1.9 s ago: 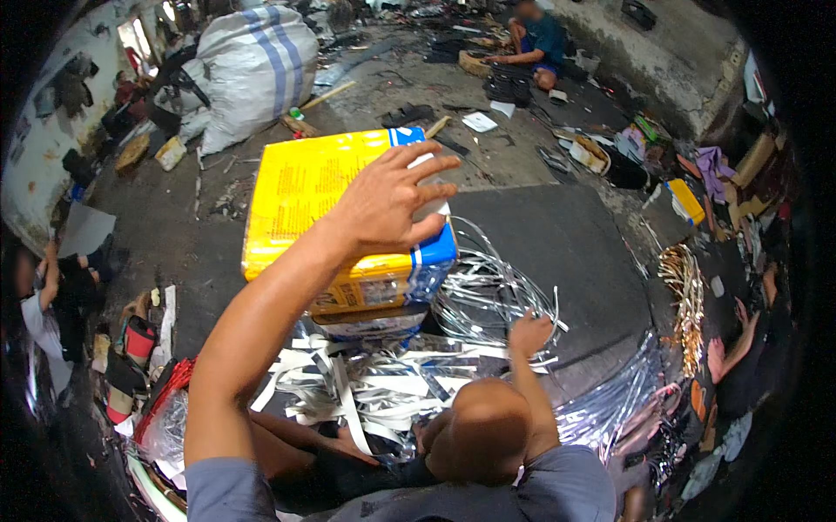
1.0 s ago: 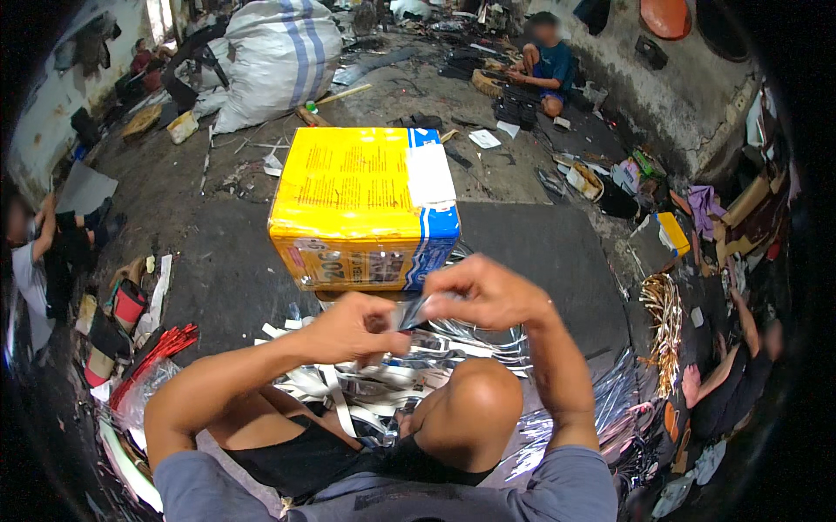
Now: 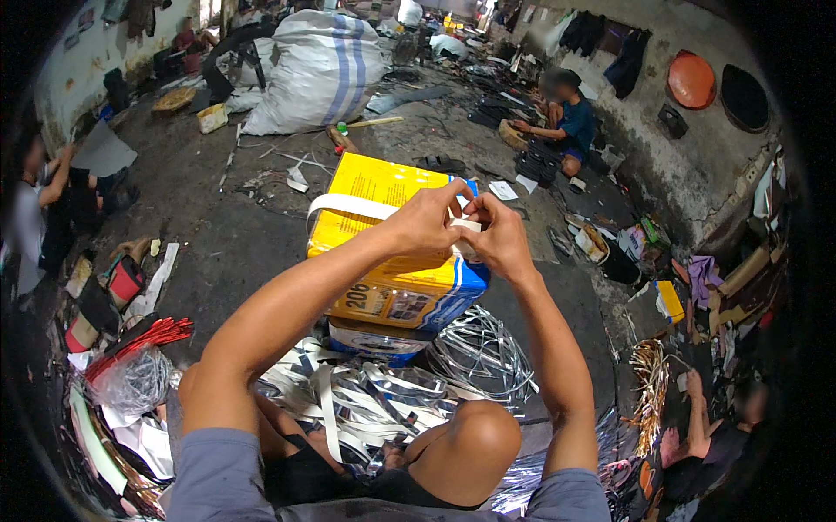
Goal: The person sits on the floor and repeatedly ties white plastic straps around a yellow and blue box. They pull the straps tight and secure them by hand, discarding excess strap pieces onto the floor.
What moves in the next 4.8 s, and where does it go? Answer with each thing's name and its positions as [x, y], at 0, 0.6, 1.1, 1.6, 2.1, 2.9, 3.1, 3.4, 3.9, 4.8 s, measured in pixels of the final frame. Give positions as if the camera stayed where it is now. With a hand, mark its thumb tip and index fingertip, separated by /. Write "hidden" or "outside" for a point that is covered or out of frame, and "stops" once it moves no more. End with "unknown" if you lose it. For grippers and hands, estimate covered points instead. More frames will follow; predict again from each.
white and silver strap: [350, 204] [350, 207] [345, 205] [348, 205] [350, 209] [356, 213] [358, 214] [370, 224] [464, 286] [463, 303]
left hand: [461, 233]/[470, 200] [464, 235]/[464, 228] [467, 243]/[463, 235] [466, 237]/[462, 234] [465, 234]/[464, 231] [483, 239]/[480, 237] [478, 237]/[475, 236] [474, 237]/[472, 234] [479, 241]/[476, 238] [470, 250]/[485, 246]
right hand: [452, 229]/[466, 210] [478, 243]/[479, 232] [481, 247]/[482, 238] [479, 241]/[481, 239] [487, 228]/[487, 244] [509, 215]/[489, 240] [489, 205]/[487, 223] [467, 259]/[465, 268] [444, 331]/[444, 336] [462, 358]/[464, 361]

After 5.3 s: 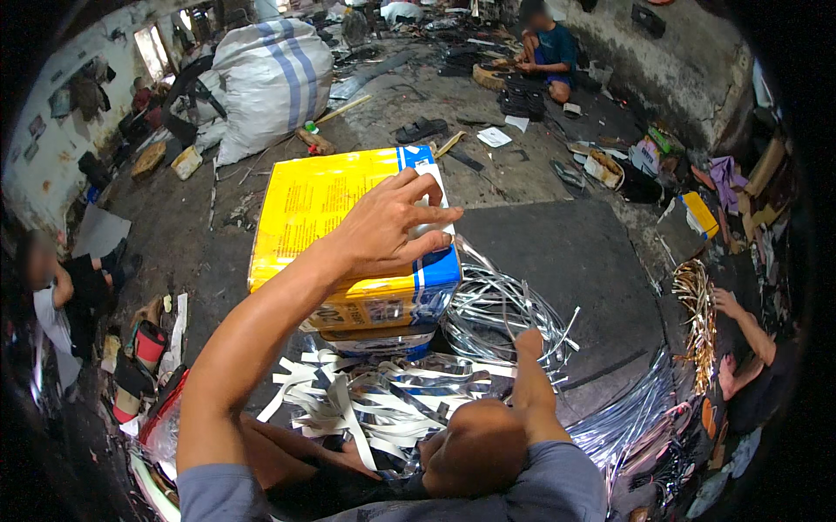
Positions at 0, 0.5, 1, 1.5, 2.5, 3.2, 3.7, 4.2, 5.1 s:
white and silver strap: hidden hidden [397, 381] [375, 321] [288, 218] [290, 218] [296, 216] [300, 212] [298, 223]
left hand: [441, 243]/[450, 219] [450, 262]/[470, 236] [357, 414]/[369, 384] [332, 374]/[337, 338] [428, 211]/[421, 197] [431, 210]/[428, 201] [431, 217]/[425, 214] [430, 209]/[426, 208] [445, 208]/[440, 208]
right hand: [524, 329]/[524, 337] [426, 415]/[431, 404] [415, 383]/[418, 376] [459, 313]/[452, 274] [438, 211]/[442, 189] [447, 212]/[444, 202] [447, 219]/[444, 207] [449, 209]/[454, 201] [462, 202]/[460, 210]

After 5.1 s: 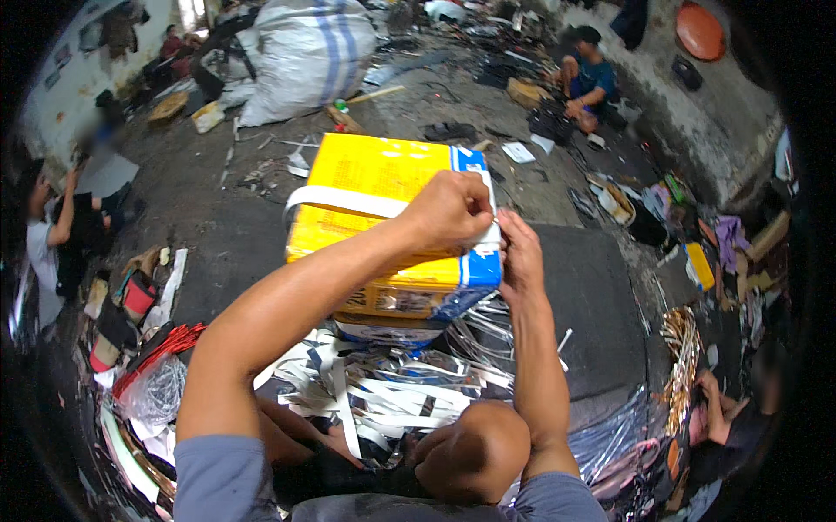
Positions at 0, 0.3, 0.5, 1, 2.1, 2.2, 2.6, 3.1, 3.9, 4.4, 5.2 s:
white and silver strap: [337, 198] [343, 198] [346, 197] [361, 216] [475, 280] [476, 282] [485, 282] hidden hidden hidden hidden
white and silver strap: hidden hidden hidden hidden hidden hidden hidden hidden [423, 361] [426, 371] [380, 248]
left hand: [487, 214]/[481, 213] [488, 218]/[481, 217] [484, 216]/[481, 216] [485, 217]/[484, 214] [482, 223]/[483, 222] [477, 225]/[483, 223] [470, 242]/[495, 230] [489, 246]/[511, 217] [403, 391]/[410, 355] [401, 376]/[395, 362] [349, 264]/[333, 247]
right hand: [500, 211]/[496, 218] [513, 189]/[495, 222] [496, 182]/[495, 199] [478, 241]/[471, 253] [476, 333]/[481, 334] [480, 334]/[483, 334] [510, 338]/[513, 340] [432, 407]/[439, 395] [449, 356]/[453, 356] [443, 401]/[438, 334] [414, 266]/[414, 246]

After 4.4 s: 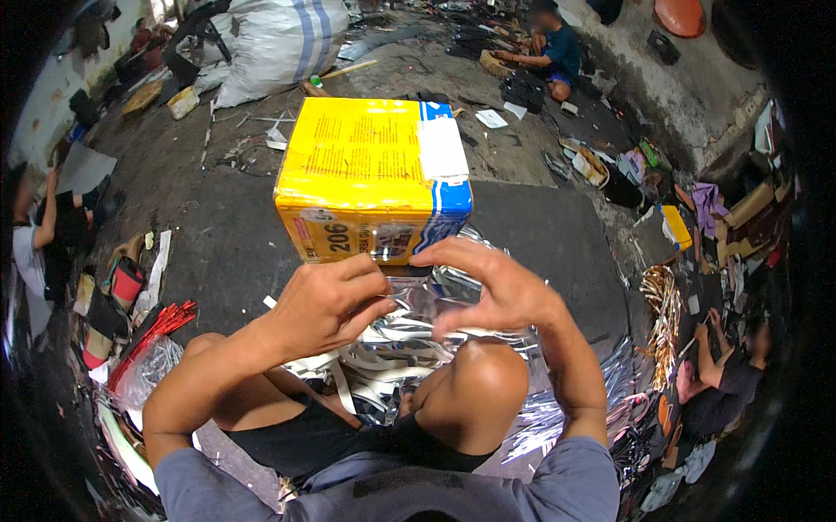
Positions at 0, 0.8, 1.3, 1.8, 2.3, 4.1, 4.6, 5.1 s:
white and silver strap: [413, 298] [364, 187] [318, 144] [313, 144] [320, 143] [325, 156] [343, 166] [460, 225]
left hand: [390, 305]/[383, 291] [336, 203]/[320, 190] [216, 148]/[212, 141] [442, 161]/[438, 150] [447, 165]/[441, 162] [458, 166]/[455, 164] [455, 159]/[451, 158] [460, 163]/[457, 162]
right hand: [432, 327]/[422, 262] [395, 199]/[394, 183] [444, 148]/[447, 152] [457, 160]/[462, 147] [465, 171]/[464, 162] [468, 134]/[471, 149] [448, 211]/[445, 218] [448, 282]/[454, 286]

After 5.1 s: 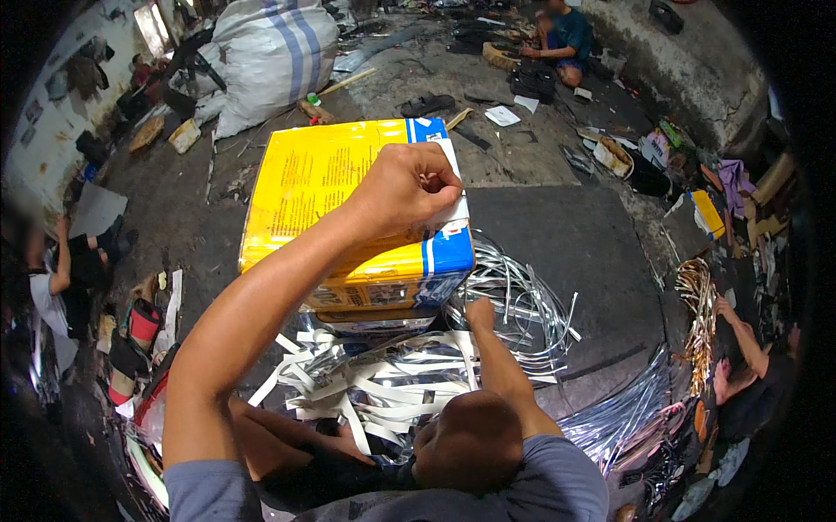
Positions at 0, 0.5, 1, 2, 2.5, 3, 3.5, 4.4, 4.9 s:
white and silver strap: hidden hidden [464, 338] [425, 361] [367, 290] [321, 189] [284, 186] [293, 181] [293, 188]
left hand: [453, 189]/[451, 188] [442, 211]/[460, 199] [461, 218]/[466, 191] [368, 440]/[380, 326] [270, 331]/[278, 335] [275, 170]/[272, 134] [431, 186]/[426, 177] [436, 187]/[429, 187] [442, 183]/[438, 178]
right hand: [469, 303]/[476, 306] [497, 307]/[500, 308] [469, 335]/[480, 335] [462, 348]/[453, 319] [492, 229]/[498, 211] [429, 175]/[434, 158] [448, 191]/[451, 176] [458, 182]/[459, 174] [467, 164]/[471, 188]

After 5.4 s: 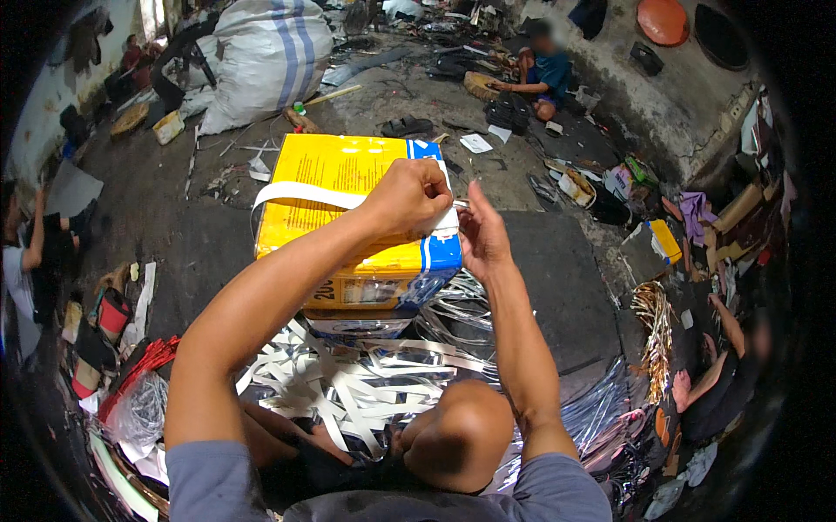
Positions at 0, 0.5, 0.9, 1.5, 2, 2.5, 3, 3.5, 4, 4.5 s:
white and silver strap: [304, 192] [309, 199] [329, 205] [440, 266] [446, 273] [479, 294] hidden hidden hidden hidden
white and silver strap: hidden hidden hidden hidden hidden hidden hidden [411, 308] [331, 204] [291, 195]
left hand: [448, 199]/[441, 196] [442, 199]/[439, 196] [441, 200]/[437, 196] [441, 206]/[440, 205] [434, 215]/[444, 209] [444, 233]/[454, 205] [448, 247]/[464, 235] [377, 321]/[370, 332] [289, 178]/[286, 145] [428, 206]/[424, 199]
right hand: [471, 179]/[457, 205] [444, 200]/[438, 213] [432, 262]/[431, 269] [444, 317]/[446, 320] [456, 321]/[459, 321] [521, 331]/[512, 333] [403, 347]/[403, 335] [445, 306]/[447, 296] [424, 202]/[425, 196] [445, 205]/[445, 195]

